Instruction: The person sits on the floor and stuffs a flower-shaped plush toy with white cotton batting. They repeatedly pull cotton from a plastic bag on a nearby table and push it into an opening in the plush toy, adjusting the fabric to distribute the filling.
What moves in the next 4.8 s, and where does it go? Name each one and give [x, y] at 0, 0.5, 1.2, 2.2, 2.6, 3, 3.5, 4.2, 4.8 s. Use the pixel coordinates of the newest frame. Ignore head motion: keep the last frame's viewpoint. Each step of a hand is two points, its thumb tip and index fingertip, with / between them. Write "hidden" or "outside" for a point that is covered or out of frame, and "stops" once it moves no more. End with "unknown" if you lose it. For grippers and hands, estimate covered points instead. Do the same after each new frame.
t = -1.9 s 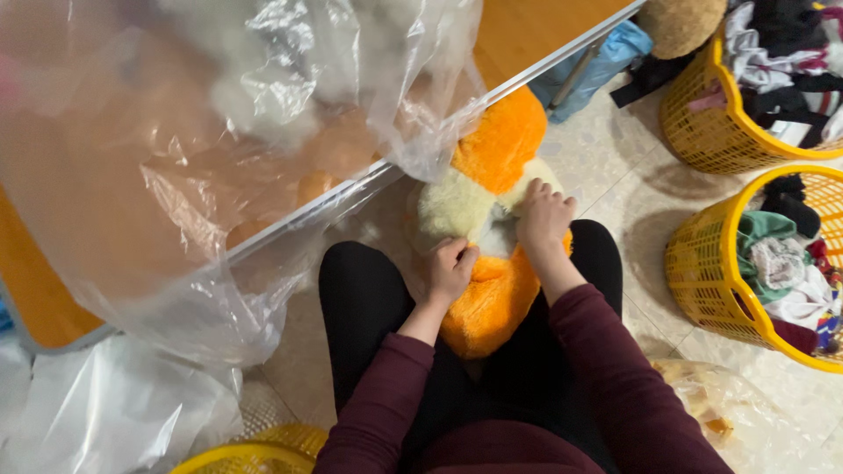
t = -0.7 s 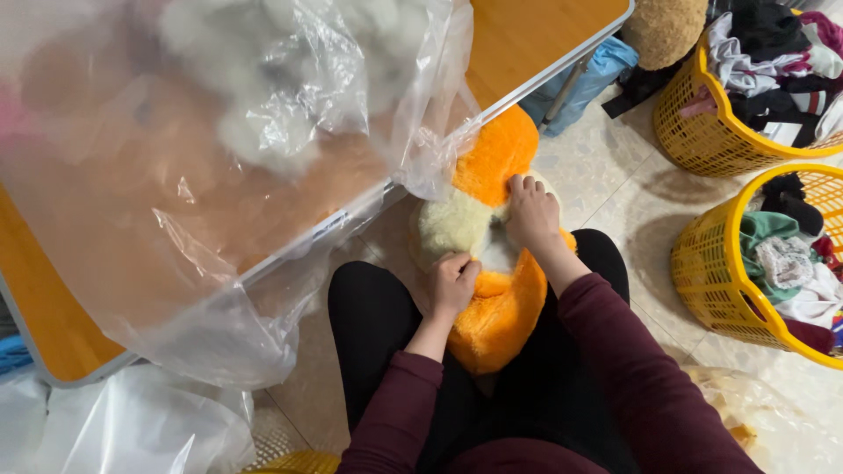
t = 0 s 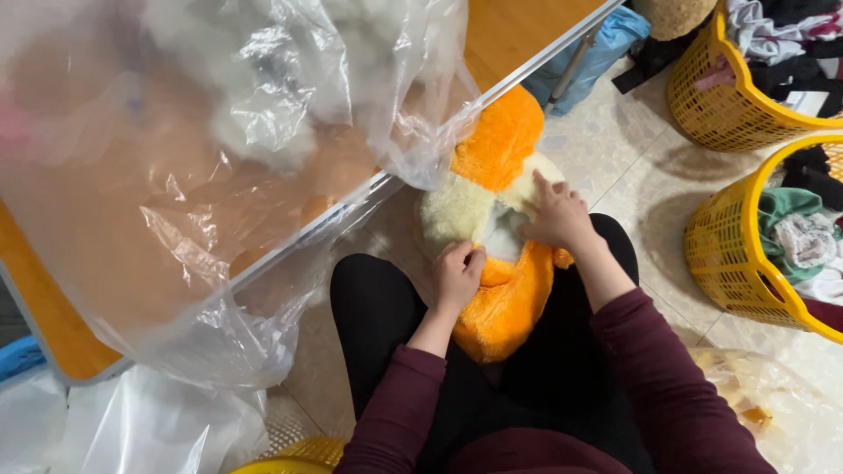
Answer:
orange and cream plush toy: [495, 224] [497, 221] [503, 222] [514, 223] [514, 221] [515, 221] [512, 222] [501, 221] [505, 217]
left hand: [481, 249]/[472, 260] [484, 249]/[474, 261] [484, 252]/[471, 265] [507, 261]/[495, 251] [559, 286]/[527, 262] [549, 292]/[522, 286] [483, 244]/[470, 248] [478, 241]/[472, 249] [453, 251]/[457, 237]
right hand: [524, 224]/[541, 166] [521, 226]/[535, 173] [543, 236]/[546, 227] [554, 238]/[556, 238] [562, 240]/[565, 239] [563, 243]/[564, 240] [555, 241]/[556, 240] [536, 238]/[539, 236] [283, 196]/[281, 158]

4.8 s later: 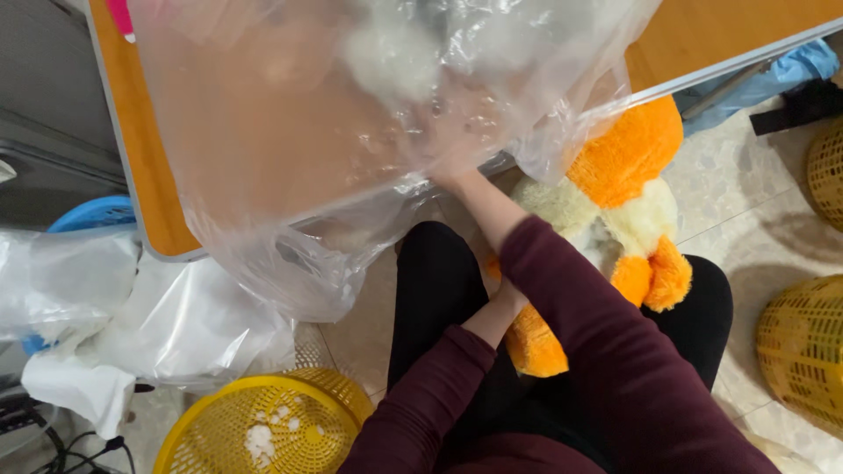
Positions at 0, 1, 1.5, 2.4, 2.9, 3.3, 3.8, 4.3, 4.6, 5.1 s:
wad of white cotton: hidden [424, 149] [639, 235] [594, 238] [608, 248] [606, 228] hidden hidden hidden hidden
left hand: [527, 246]/[535, 233] [568, 238]/[561, 247] [572, 239]/[563, 251] [572, 248]/[559, 259] [562, 232]/[553, 247] [568, 243]/[555, 255] [573, 241]/[561, 253] [570, 244]/[559, 255] [574, 251]/[566, 258] [568, 241]/[556, 252]
right hand: [397, 135]/[407, 96] [453, 190]/[458, 151] [647, 272]/[638, 253] [585, 253]/[590, 251] [617, 268]/[616, 224] [644, 223]/[659, 153] [635, 234]/[643, 181] [624, 215]/[653, 174] [630, 198]/[636, 185] [622, 238]/[650, 182]

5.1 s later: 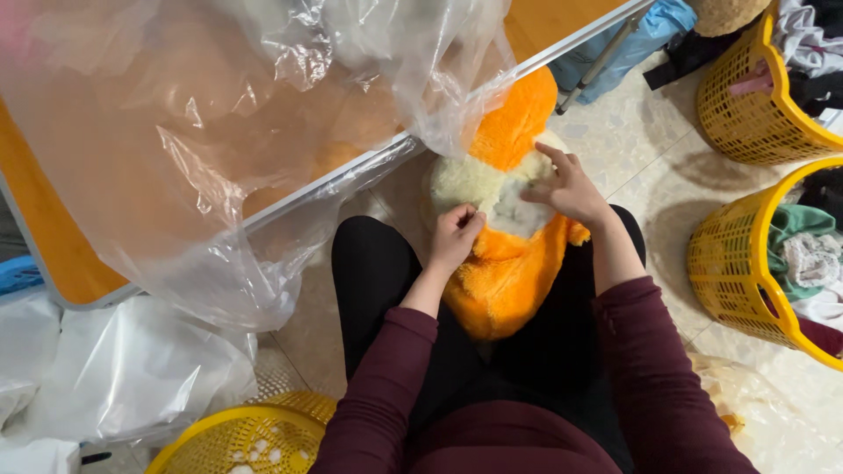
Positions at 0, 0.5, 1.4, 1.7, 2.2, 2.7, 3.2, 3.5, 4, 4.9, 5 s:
right hand: [527, 200]/[539, 146] [536, 181]/[541, 150] [537, 199]/[549, 156] [519, 200]/[561, 147] [515, 201]/[548, 148] [536, 197]/[551, 144] [537, 199]/[555, 164] [532, 206]/[558, 169] [548, 204]/[561, 160] [532, 209]/[563, 155] [536, 218]/[565, 156]

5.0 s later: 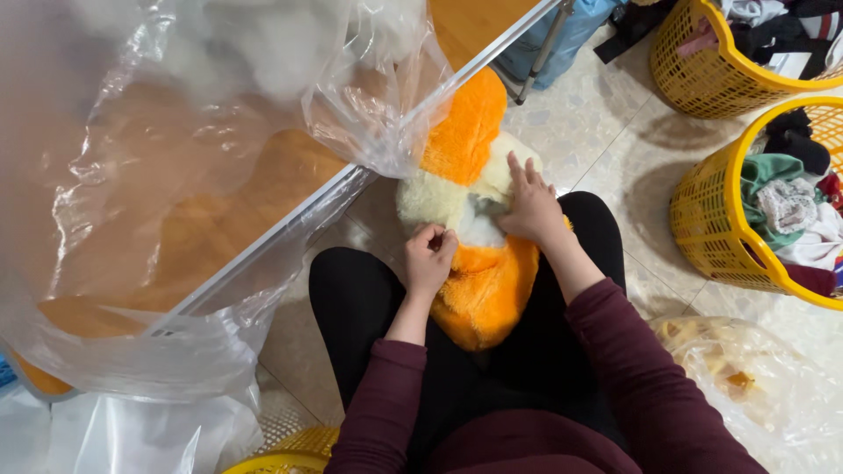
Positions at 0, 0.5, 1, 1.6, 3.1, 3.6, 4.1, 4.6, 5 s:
left hand: [452, 232]/[446, 242] [450, 232]/[444, 240] [450, 229]/[445, 241] [449, 228]/[442, 236] [443, 223]/[444, 227] [434, 225]/[437, 231] [436, 223]/[434, 223] [457, 250]/[468, 239] [448, 250]/[457, 238]
right hand: [501, 216]/[514, 150] [502, 214]/[513, 160] [489, 207]/[518, 177] [471, 231]/[478, 217] [449, 264]/[461, 252] [446, 281]/[448, 246] [472, 266]/[481, 261] [472, 270]/[478, 261] [463, 265]/[469, 253]

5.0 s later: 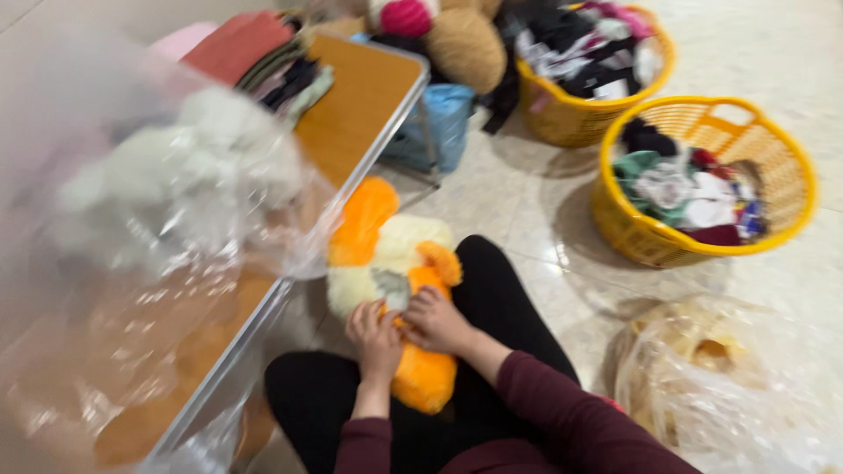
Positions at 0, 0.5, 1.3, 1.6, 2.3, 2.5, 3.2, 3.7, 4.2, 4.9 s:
orange and cream plush toy: [391, 287] [377, 281] [368, 287] [367, 290] [369, 287] [369, 288] [368, 284] [366, 288] [370, 292] [373, 304]
left hand: [392, 325]/[394, 312] [380, 330]/[381, 313] [380, 336]/[372, 314] [380, 339]/[363, 316] [383, 337]/[364, 315] [384, 337]/[364, 316] [384, 334]/[364, 312] [389, 335]/[374, 310] [385, 341]/[364, 319] [254, 313]/[211, 312]
right hand: [403, 331]/[405, 319] [393, 325]/[399, 305] [393, 331]/[394, 310] [391, 334]/[392, 311] [392, 331]/[397, 308] [390, 327]/[397, 311] [393, 327]/[398, 313] [393, 327]/[398, 313] [393, 331]/[397, 316] [389, 344]/[394, 332]

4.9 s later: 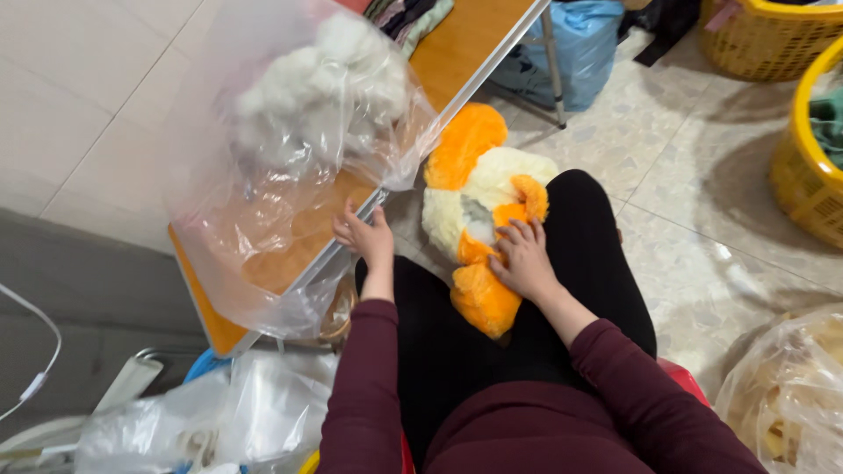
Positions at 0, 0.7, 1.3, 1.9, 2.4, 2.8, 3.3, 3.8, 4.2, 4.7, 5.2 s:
small wad of white cotton: hidden hidden [323, 161] [376, 214] [461, 227] [478, 205] hidden hidden hidden hidden hidden
left hand: [380, 210]/[348, 203] [348, 157]/[329, 164] [312, 180]/[311, 175] [366, 238]/[368, 236] [441, 238]/[438, 238] [478, 208]/[474, 204] [483, 228]/[480, 224] [494, 243]/[498, 246] [498, 241]/[502, 244] [504, 240]/[492, 235] [500, 261]/[488, 239]
right hand: [492, 259]/[498, 250] [491, 252]/[496, 247] [490, 248]/[497, 244] [493, 250]/[494, 240] [492, 251]/[491, 241] [494, 252]/[490, 239] [491, 255]/[490, 241] [493, 256]/[495, 245] [502, 251]/[497, 238] [506, 243]/[498, 235] [497, 241]/[497, 237]

